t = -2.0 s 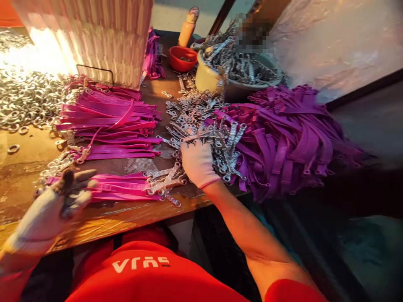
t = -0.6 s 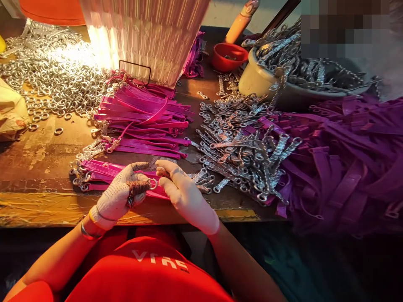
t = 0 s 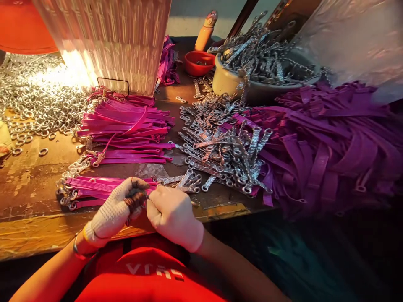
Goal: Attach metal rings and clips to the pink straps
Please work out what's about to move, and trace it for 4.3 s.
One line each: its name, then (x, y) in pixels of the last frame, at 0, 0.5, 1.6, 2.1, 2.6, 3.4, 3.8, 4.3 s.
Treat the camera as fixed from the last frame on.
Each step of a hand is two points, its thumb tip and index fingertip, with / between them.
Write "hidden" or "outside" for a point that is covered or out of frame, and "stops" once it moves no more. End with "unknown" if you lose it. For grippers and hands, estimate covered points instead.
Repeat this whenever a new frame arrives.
pink strap: (132, 160) (123, 159) (122, 173) (112, 174) hidden hidden hidden hidden
silver metal clip: (151, 190) (170, 179) (136, 194) (149, 197) hidden hidden hidden hidden
silver metal clip: hidden hidden hidden hidden hidden (126, 189) (138, 196) (177, 176)
handful of metal rings: (133, 210) hidden hidden hidden hidden hidden (121, 210) hidden
left hand: (147, 193)/(146, 188) (162, 161)/(162, 161) (132, 205)/(130, 203) (116, 197)/(119, 197) unknown
right hand: (149, 200)/(150, 207) (174, 183)/(169, 175) (137, 200)/(137, 191) (144, 202)/(151, 198) (200, 147)/(197, 147) (132, 193)/(128, 186) (138, 198)/(144, 203) (181, 179)/(175, 170)

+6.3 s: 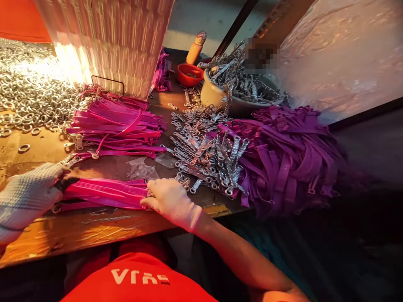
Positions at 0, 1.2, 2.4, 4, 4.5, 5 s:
silver metal clip: hidden (126, 178) (161, 168) hidden hidden (144, 209)
right hand: (144, 193)/(154, 187) (122, 182)/(119, 175) (161, 176)/(158, 178) unknown

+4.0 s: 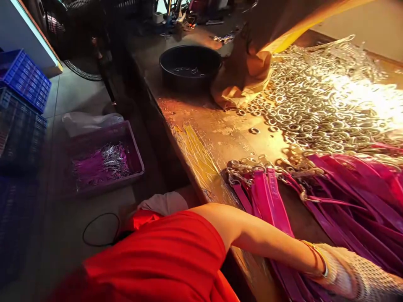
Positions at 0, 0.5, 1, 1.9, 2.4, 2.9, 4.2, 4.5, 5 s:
pink strap: hidden hidden hidden (353, 194) (392, 212) (392, 214) hidden hidden hidden

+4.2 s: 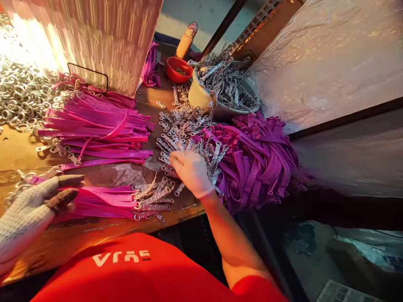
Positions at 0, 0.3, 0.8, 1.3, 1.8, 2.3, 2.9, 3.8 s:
pink strap: (110, 162) (110, 162) (110, 162) (110, 162) (110, 162) (110, 162) (93, 167) (94, 172)
silver metal clip: hidden hidden (126, 183) (124, 187) (122, 189) (135, 181) (128, 179) (116, 195)
right hand: (168, 158)/(167, 158) (165, 137)/(164, 135) (123, 191)/(118, 176) (117, 201)/(110, 188) (118, 198)/(108, 188) (137, 187)/(139, 194) (138, 182)/(130, 175) (119, 203)/(123, 197)

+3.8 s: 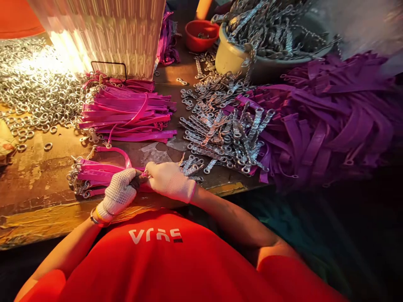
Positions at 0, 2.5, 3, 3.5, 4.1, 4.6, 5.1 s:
pink strap: (123, 154) (113, 159) (113, 161) hidden hidden hidden hidden
silver metal clip: (144, 174) (157, 164) (163, 164) hidden hidden hidden hidden
silver metal clip: hidden hidden hidden hidden (131, 150) (137, 150) (137, 165)
handful of metal rings: hidden hidden hidden (105, 156) (111, 166) (118, 176) (124, 176)
right hand: (147, 178)/(151, 174) (153, 169)/(153, 156) (194, 112)/(193, 112) unknown

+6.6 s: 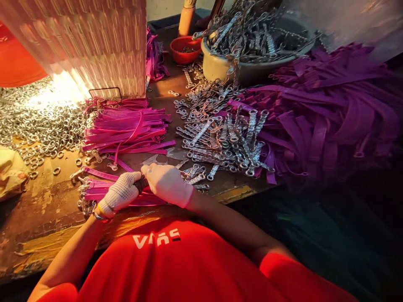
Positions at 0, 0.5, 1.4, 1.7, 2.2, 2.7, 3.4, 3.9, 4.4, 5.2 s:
pink strap: (125, 167) (127, 170) (131, 178) (139, 179) hidden hidden hidden hidden hidden hidden
pink strap: hidden hidden hidden hidden hidden hidden hidden hidden (127, 155) (123, 169)
silver metal clip: (143, 174) (148, 181) (163, 178) (177, 174) hidden hidden hidden hidden hidden hidden
silver metal clip: hidden hidden hidden hidden (146, 169) (145, 168) (150, 177) (169, 159) (174, 157) (145, 175)
handful of metal rings: hidden hidden hidden (115, 184) (134, 188) (125, 194) (140, 195) (153, 178) hidden hidden
right hand: (149, 176)/(147, 174) (152, 185)/(153, 180) (158, 184)/(167, 177) (196, 144)/(192, 144) (142, 175)/(141, 169) (138, 174)/(140, 167) (149, 177)/(147, 181) (171, 164)/(172, 170) (178, 159)/(171, 153) (150, 177)/(148, 175)

